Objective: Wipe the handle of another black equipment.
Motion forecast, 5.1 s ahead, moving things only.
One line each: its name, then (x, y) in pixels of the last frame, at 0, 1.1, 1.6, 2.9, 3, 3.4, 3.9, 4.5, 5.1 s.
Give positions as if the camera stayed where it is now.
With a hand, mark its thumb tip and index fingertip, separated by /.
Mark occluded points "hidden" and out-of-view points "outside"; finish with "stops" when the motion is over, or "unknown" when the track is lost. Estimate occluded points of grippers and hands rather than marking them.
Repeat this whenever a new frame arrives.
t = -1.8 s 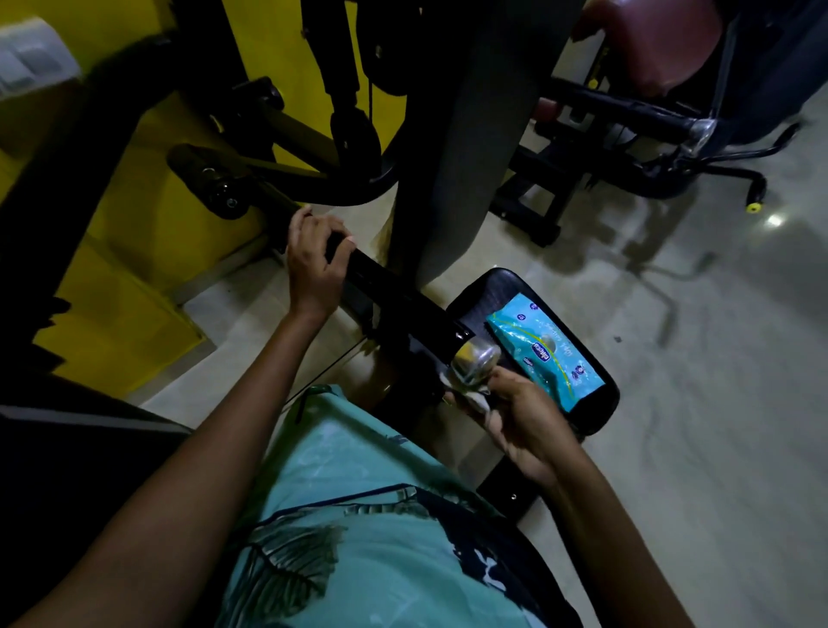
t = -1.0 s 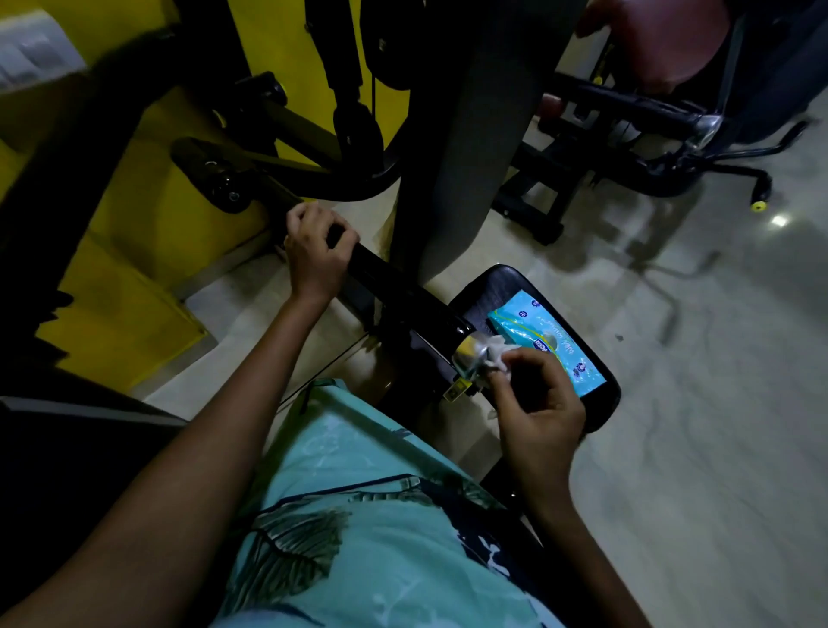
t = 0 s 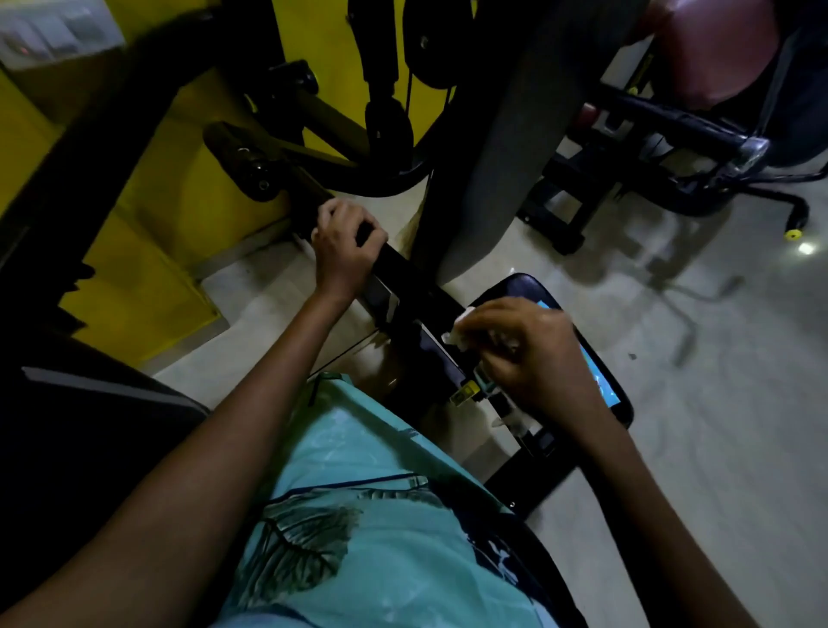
crumpled white wet wipe: (459, 331) (429, 311) (444, 292) (378, 296) (372, 276) (378, 241) (380, 241) (361, 224) (345, 210)
left hand: (379, 226)/(373, 234) (375, 224)/(374, 233) (375, 226)/(374, 233) (344, 196)/(342, 196) (344, 196)/(339, 196) (340, 192)/(340, 195) (336, 189)/(339, 195) (292, 154)/(291, 161) (267, 151)/(267, 146)
right hand: (470, 338)/(456, 330) (447, 325)/(428, 325) (422, 300)/(423, 295) (384, 302)/(373, 295) (383, 274)/(374, 273) (370, 240)/(362, 228) (365, 246)/(359, 248) (351, 228)/(343, 226) (350, 213)/(339, 209)

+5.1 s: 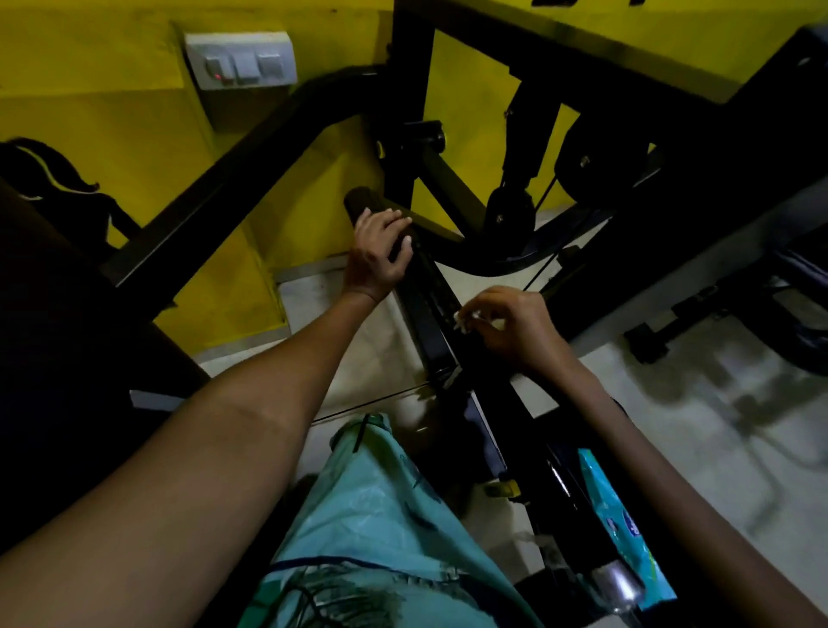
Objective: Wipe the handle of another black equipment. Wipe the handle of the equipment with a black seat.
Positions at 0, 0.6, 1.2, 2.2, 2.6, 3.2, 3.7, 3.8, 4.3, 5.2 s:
crumpled white wet wipe: (466, 320) (454, 320) (435, 285) (429, 312) (442, 326) (447, 329) (532, 426) (561, 462) (619, 593) outside
left hand: (402, 231)/(401, 224) (397, 229)/(399, 228) (395, 224)/(396, 210) (386, 222)/(394, 227) (397, 231)/(397, 229) (412, 250)/(404, 229) (497, 383)/(510, 353) (514, 407)/(522, 375) (568, 450)/(529, 393) outside
right hand: (469, 324)/(460, 318) (450, 323)/(440, 321) (430, 282)/(421, 285) (427, 310)/(421, 312) (441, 316)/(432, 316) (452, 330)/(437, 324) (533, 441)/(513, 425) (556, 475)/(539, 456) (626, 588)/(600, 585) outside

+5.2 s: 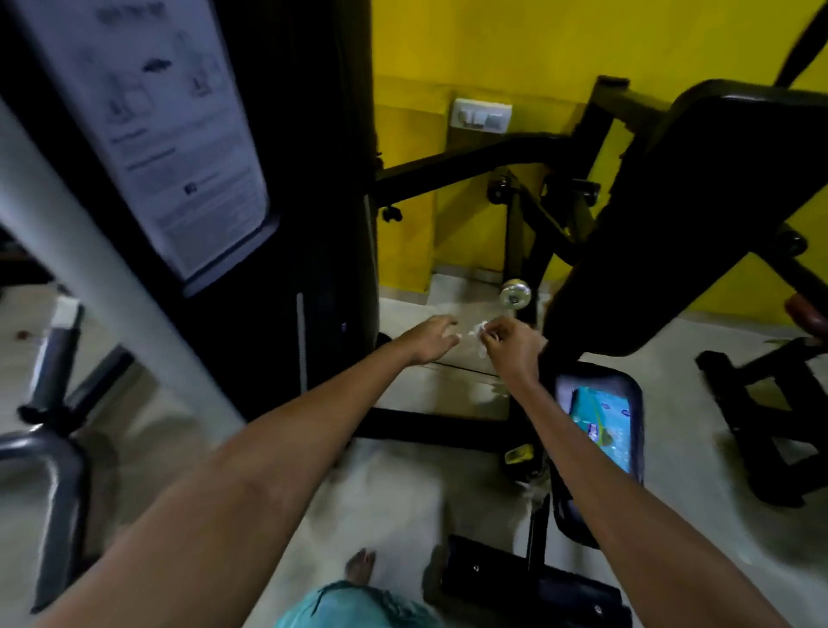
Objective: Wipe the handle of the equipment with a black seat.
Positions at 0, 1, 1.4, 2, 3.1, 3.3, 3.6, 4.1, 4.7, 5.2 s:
crumpled white wet wipe: (481, 331) (123, 553) outside outside outside outside outside outside outside outside
left hand: (459, 337)/(454, 323) outside outside outside outside outside outside outside outside outside
right hand: (483, 333)/(484, 332) (122, 545)/(133, 540) outside outside outside outside outside outside outside outside

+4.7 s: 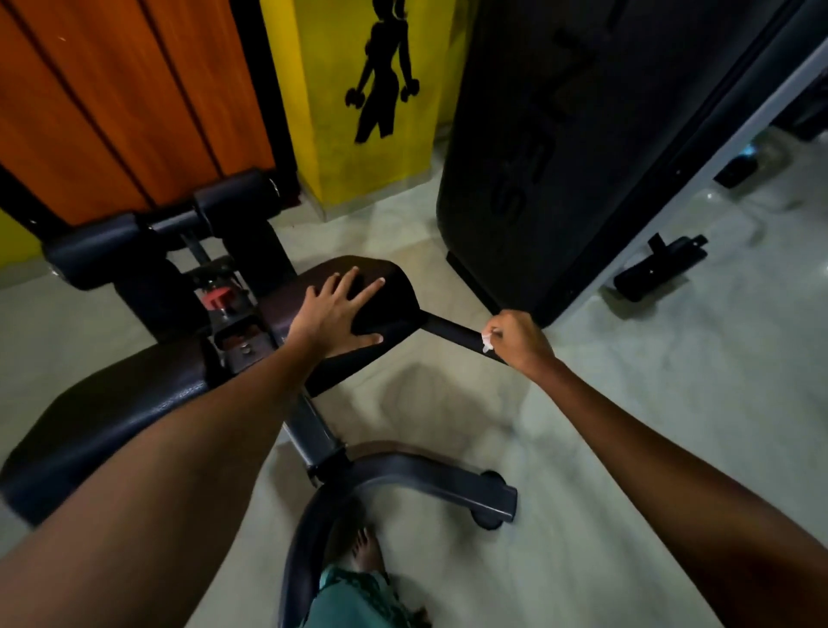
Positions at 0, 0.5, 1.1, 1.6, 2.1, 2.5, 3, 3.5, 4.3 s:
crumpled white wet wipe: (489, 341) (458, 331) (449, 327) (436, 325) (443, 332) (441, 328) (465, 333) (484, 348) (513, 343)
right hand: (494, 339)/(488, 343) (461, 331)/(454, 333) (453, 327)/(451, 340) (445, 325)/(434, 329) (455, 326)/(446, 332) (454, 338)/(445, 340) (474, 350)/(467, 352) (485, 370)/(480, 362) (513, 343)/(511, 331)

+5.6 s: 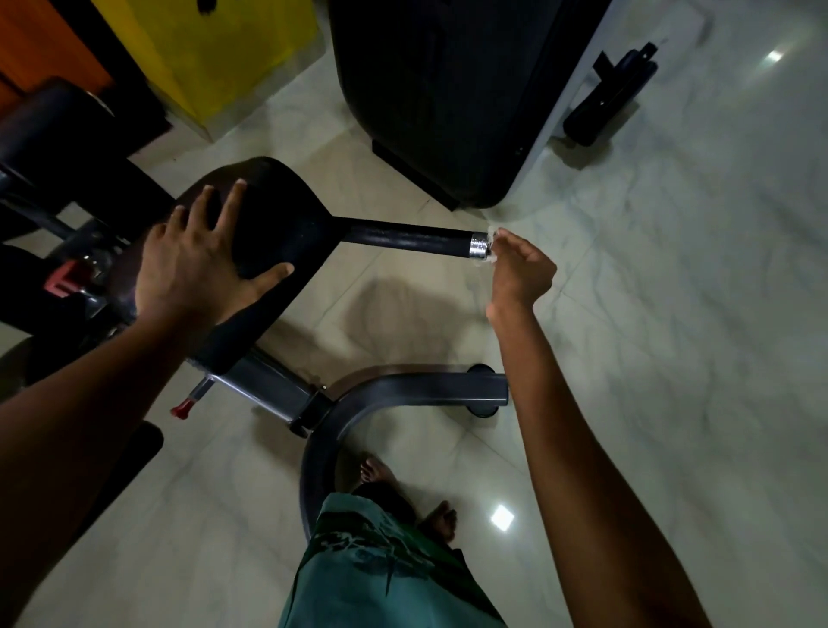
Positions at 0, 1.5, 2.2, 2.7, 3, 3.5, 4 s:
crumpled white wet wipe: (492, 246) (482, 260) (463, 244) (460, 246) (435, 245) (395, 240) (366, 233)
right hand: (493, 243)/(499, 235) (490, 244)/(483, 243) (468, 257)/(462, 242) (482, 257)/(460, 243) (464, 258)/(436, 242) (418, 251)/(393, 244) (384, 251)/(367, 245)

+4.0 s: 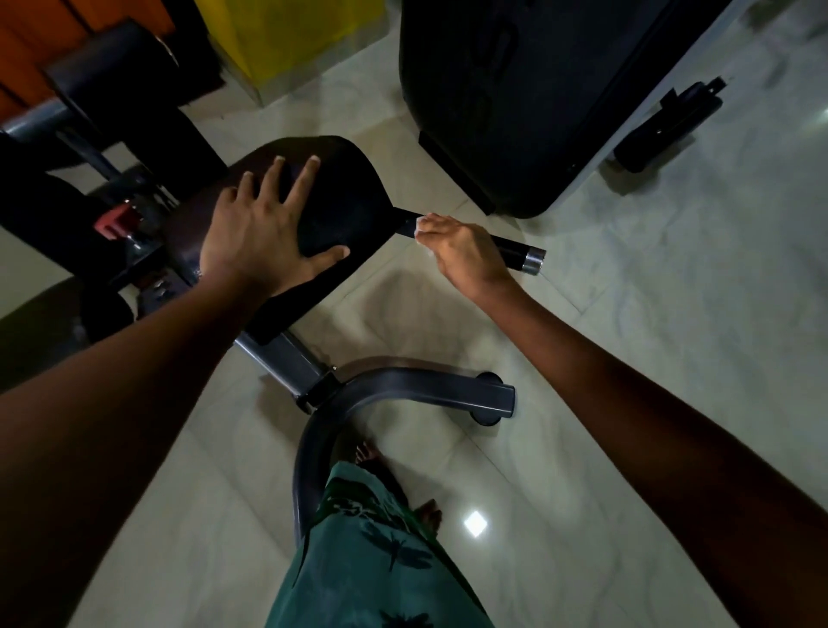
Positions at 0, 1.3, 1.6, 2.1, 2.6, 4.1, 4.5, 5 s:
crumpled white wet wipe: (420, 228) hidden (409, 226) (480, 246) (520, 255) outside outside outside
left hand: (349, 246)/(309, 150) (347, 245)/(309, 150) (345, 245)/(308, 151) (346, 251)/(307, 155) (357, 269)/(302, 168) outside outside unknown
right hand: (436, 249)/(419, 240) (411, 199)/(393, 201) (427, 211)/(410, 214) (492, 245)/(481, 237) (526, 259)/(523, 258) outside outside outside

